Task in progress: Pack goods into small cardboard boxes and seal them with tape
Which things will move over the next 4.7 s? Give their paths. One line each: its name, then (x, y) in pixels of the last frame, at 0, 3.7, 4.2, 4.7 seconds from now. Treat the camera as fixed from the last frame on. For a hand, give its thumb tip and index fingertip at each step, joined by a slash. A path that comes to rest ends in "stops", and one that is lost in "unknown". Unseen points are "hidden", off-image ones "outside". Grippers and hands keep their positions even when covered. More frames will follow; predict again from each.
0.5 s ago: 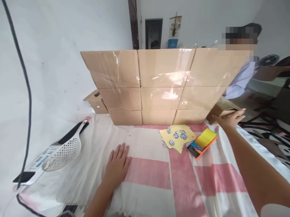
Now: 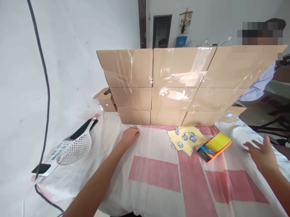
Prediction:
small cardboard box with torn flaps: (106, 100) hidden hidden (157, 150)
green and clear snack bag: hidden (105, 102) (104, 100) (72, 93)
left hand: (137, 133)/(139, 135) (105, 107)/(105, 107) (108, 100)/(106, 100) (65, 78)/(71, 70)

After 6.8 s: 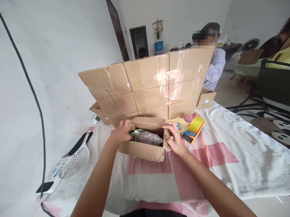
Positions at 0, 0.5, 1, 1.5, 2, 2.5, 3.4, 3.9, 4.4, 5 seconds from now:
small cardboard box with torn flaps: (143, 140) (141, 141) (138, 146) (142, 140) (142, 142) (143, 143) (142, 142) (142, 143) (140, 139) (138, 137)
green and clear snack bag: (147, 137) (140, 140) (140, 140) (140, 140) (140, 140) (140, 140) hidden hidden hidden hidden
orange tape dispenser with yellow tape: (194, 129) (194, 129) (194, 129) (194, 129) (194, 129) (194, 129) (194, 129) (194, 129) (193, 129) (185, 134)
left hand: (130, 137)/(131, 123) (126, 132)/(127, 124) (115, 133)/(116, 134) (126, 138)/(125, 129) (129, 148)/(128, 137) (137, 164)/(126, 141) (139, 144)/(139, 136) (149, 151)/(146, 140) (146, 143)/(143, 132) (186, 143)/(183, 141)
right hand: (165, 136)/(162, 129) (166, 130)/(166, 124) (161, 134)/(161, 123) (169, 129)/(166, 118) (180, 131)/(170, 121) (159, 134)/(166, 117) (161, 137)/(158, 122) (170, 129)/(170, 120) (190, 121)/(190, 123) (188, 127)/(181, 128)

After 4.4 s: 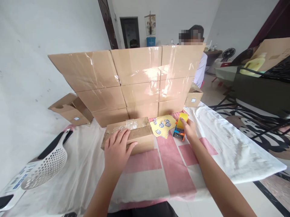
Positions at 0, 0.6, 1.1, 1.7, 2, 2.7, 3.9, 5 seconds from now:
orange tape dispenser with yellow tape: (181, 126) (174, 130) (175, 129) (176, 129) (178, 130) (178, 131) (177, 133) (178, 127)
left hand: (135, 141)/(132, 129) (175, 139)/(172, 137) (172, 138)/(173, 139) (175, 144)/(174, 145) (176, 148)/(175, 148) (176, 149)/(173, 150) (176, 150)/(174, 152) (172, 146)/(170, 149)
right hand: (179, 118)/(179, 120) (178, 124)/(171, 125) (180, 124)/(178, 133) (186, 121)/(184, 132) (190, 118)/(184, 125) (189, 118)/(182, 124) (184, 119)/(179, 123) (184, 121)/(181, 121)

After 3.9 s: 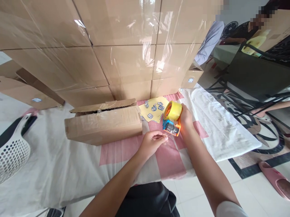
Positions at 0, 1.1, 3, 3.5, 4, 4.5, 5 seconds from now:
orange tape dispenser with yellow tape: (172, 118) (178, 112) (170, 119) (185, 110) (179, 114) (163, 135) (163, 135)
strip of clear tape: hidden (166, 132) (165, 136) (164, 137) (164, 135) (168, 143) (122, 117)
left hand: (170, 137)/(167, 138) (166, 133)/(163, 135) (166, 131)/(163, 136) (164, 132)/(162, 134) (164, 133)/(160, 133) (164, 136)/(165, 135) (165, 138)/(160, 137)
right hand: (181, 101)/(175, 106) (184, 104)/(179, 103) (178, 104)/(171, 108) (198, 100)/(192, 101) (183, 106)/(184, 110) (167, 146)/(166, 150) (117, 115)/(133, 119)

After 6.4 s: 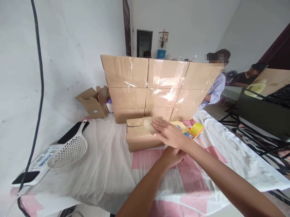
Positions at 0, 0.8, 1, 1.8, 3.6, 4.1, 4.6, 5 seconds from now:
small cardboard box with torn flaps: (145, 134) (148, 132) (150, 137) (226, 131) (205, 111) stops
small cardboard box with notched flaps: (93, 103) (93, 103) (93, 103) (93, 103) (87, 103) (92, 132) (151, 132) (154, 131)
left hand: (187, 152)/(187, 153) (141, 137)/(141, 129) (137, 140)/(140, 131) (136, 145)/(134, 137) (101, 108)/(79, 107) (108, 157)/(79, 151) (129, 156)/(117, 138) (121, 151)/(117, 146)
right hand: (155, 132)/(151, 123) (164, 129)/(162, 116) (164, 146)/(168, 119) (230, 134)/(250, 132) unknown

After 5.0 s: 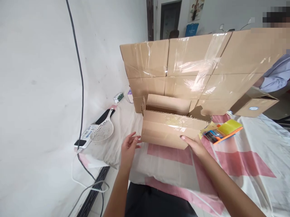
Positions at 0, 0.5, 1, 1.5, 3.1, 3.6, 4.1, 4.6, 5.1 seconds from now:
small cardboard box with notched flaps: (171, 124) (170, 125) (169, 128) (171, 130) hidden (162, 133) (165, 133) (164, 132) (161, 130)
small green and white carton: (119, 98) (119, 98) (119, 98) (119, 98) (118, 89) (159, 121) hidden hidden hidden
left hand: (138, 137)/(135, 132) (126, 109)/(125, 107) (135, 105)/(134, 104) (125, 104)/(124, 104) (113, 77)/(111, 79) (162, 123)/(156, 117) (176, 127)/(175, 126) (136, 137)/(136, 126) (138, 128)/(140, 130)
right hand: (181, 135)/(178, 127) (177, 137)/(176, 134) (175, 142)/(175, 142) (177, 144)/(176, 144) unknown

